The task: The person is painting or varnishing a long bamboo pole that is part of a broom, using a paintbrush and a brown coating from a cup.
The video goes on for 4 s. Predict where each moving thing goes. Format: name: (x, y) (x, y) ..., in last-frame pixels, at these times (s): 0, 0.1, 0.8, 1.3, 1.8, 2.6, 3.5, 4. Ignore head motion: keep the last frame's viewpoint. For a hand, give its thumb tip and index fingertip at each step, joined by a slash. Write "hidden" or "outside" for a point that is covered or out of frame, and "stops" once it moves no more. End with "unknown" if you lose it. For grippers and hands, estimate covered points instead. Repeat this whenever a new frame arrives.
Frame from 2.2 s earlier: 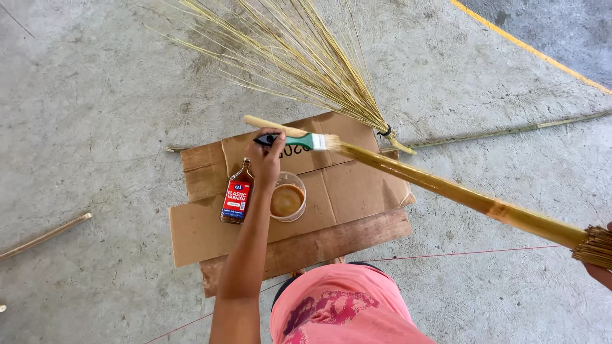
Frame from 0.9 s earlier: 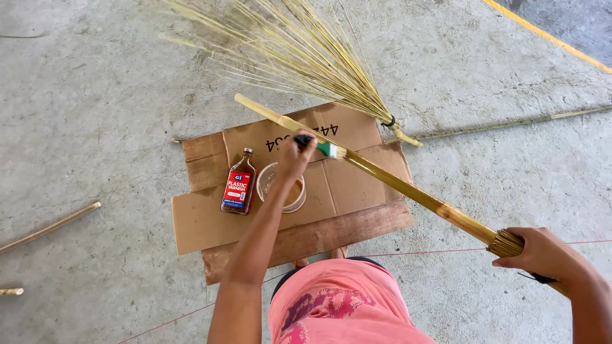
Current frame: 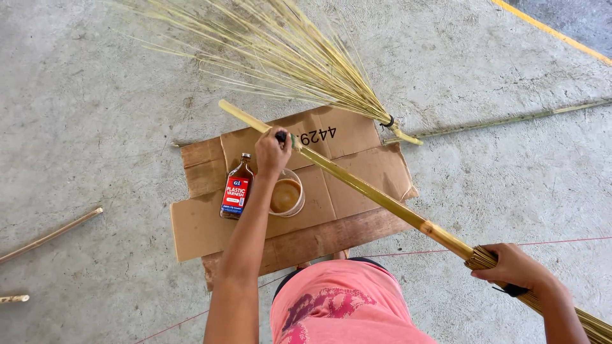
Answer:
green-handled paintbrush: (292, 141) (308, 145) (306, 144) (328, 150) (288, 132) (339, 165) (314, 152) (334, 167)
broom with long bamboo handle: (396, 208) (397, 209) (401, 203) (411, 198) (414, 204) (413, 210) stops
left hand: (289, 134)/(285, 135) (304, 139)/(302, 142) (302, 134)/(300, 137) (322, 139)/(321, 142) (284, 126)/(280, 127) (330, 156)/(330, 157) (318, 153)/(315, 152) (331, 164)/(331, 165)
right hand: (471, 275)/(474, 264) (472, 276)/(476, 266) (489, 269)/(487, 252) (494, 233)/(508, 238) (496, 261)/(514, 240) (483, 279)/(503, 266) (470, 274)/(489, 262) (480, 275)/(482, 257)

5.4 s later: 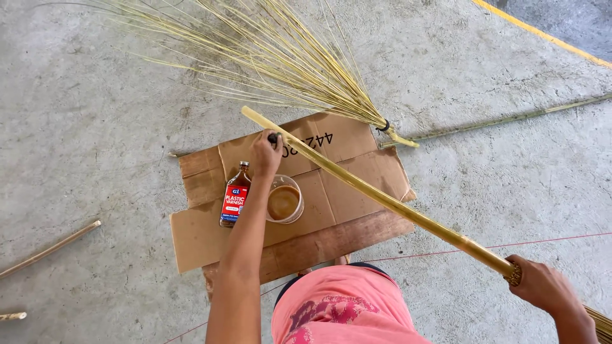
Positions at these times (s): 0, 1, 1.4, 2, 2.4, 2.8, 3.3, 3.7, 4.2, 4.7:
green-handled paintbrush: (277, 140) (287, 140) (308, 145) (297, 141) (292, 142) (302, 141) (276, 139) (310, 146) (336, 163) (307, 149)
left hand: (281, 134)/(276, 133) (288, 134)/(283, 135) (300, 135)/(297, 137) (293, 131)/(291, 136) (290, 134)/(286, 137) (294, 129)/(291, 134) (275, 135)/(270, 135) (308, 138)/(303, 142) (330, 150)/(326, 152) (301, 139)/(298, 143)
right hand: (512, 284)/(508, 266) (513, 271)/(522, 259) (509, 276)/(526, 254) (508, 273)/(522, 245) (511, 270)/(519, 253) (513, 275)/(519, 245) (506, 273)/(508, 250) (505, 267)/(512, 251) (495, 270)/(502, 245) (498, 265)/(506, 246)

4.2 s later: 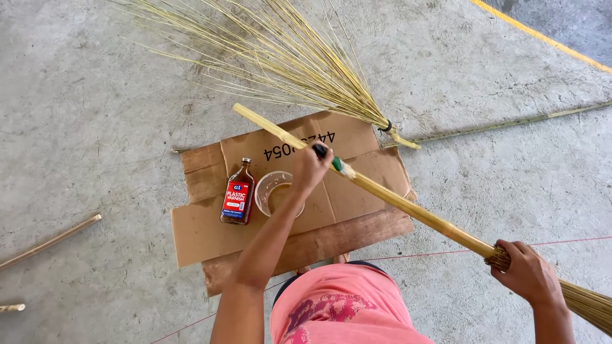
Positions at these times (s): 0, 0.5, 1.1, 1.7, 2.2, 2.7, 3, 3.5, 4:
green-handled paintbrush: (335, 161) (305, 147) (257, 143) (281, 196) (281, 192) (258, 188) (227, 187) (235, 192) (239, 187)
left hand: (328, 148)/(325, 151) (300, 138)/(296, 142) (250, 137)/(247, 140) (273, 202)/(284, 192) (280, 197)/(284, 187) (253, 181)/(253, 179) (201, 175)/(203, 174) (210, 182)/(211, 183) (213, 176)/(215, 177)
right hand: (492, 269)/(499, 244) (495, 264)/(503, 245) (496, 274)/(502, 253) (490, 270)/(496, 250) (489, 267)/(495, 249) (485, 268)/(493, 250) (484, 267)/(491, 250) (485, 267)/(490, 254) (487, 275)/(493, 250)

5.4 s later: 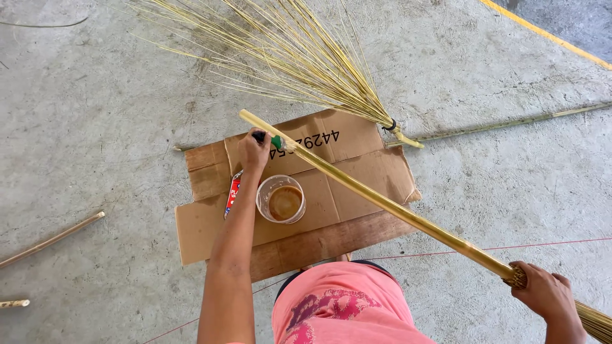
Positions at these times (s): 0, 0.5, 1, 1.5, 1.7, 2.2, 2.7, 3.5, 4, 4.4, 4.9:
green-handled paintbrush: (274, 141) (275, 146) (280, 149) (299, 156) (280, 147) (277, 142) (270, 136) (296, 153) (297, 155) (308, 156) (301, 149)
left hand: (269, 132)/(264, 133) (273, 138)/(269, 140) (276, 139)/(273, 141) (297, 145)/(294, 148) (283, 139)/(279, 142) (280, 134)/(276, 136) (264, 127)/(259, 129) (296, 141)/(291, 144) (293, 144)/(288, 147) (304, 147)/(301, 149) (296, 141)/(292, 144)
right hand: (512, 291)/(511, 270) (534, 300)/(527, 272) (518, 307)/(515, 285) (541, 311)/(532, 281) (546, 311)/(540, 281) (534, 301)/(542, 273) (515, 300)/(523, 281) (557, 313)/(547, 290) (562, 313)/(547, 288) (557, 317)/(549, 291) (543, 310)/(558, 284)

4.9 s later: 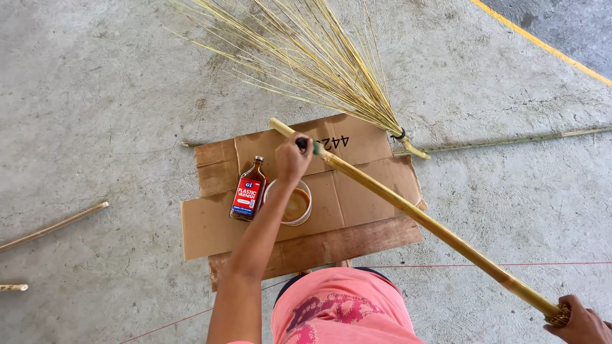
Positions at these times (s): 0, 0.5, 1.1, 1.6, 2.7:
green-handled paintbrush: (315, 147) (296, 144) (293, 148) (284, 143) (278, 138)
broom with long bamboo handle: (442, 234) (450, 239) (453, 243) (452, 245) (458, 246)
left hand: (311, 138)/(306, 141) (298, 136)/(294, 140) (292, 140)/(288, 143) (288, 137)/(281, 138) (280, 134)/(272, 132)
right hand: (544, 327)/(560, 301) (577, 329)/(576, 311) (569, 325)/(580, 313) (566, 332)/(577, 314) (573, 334)/(587, 319)

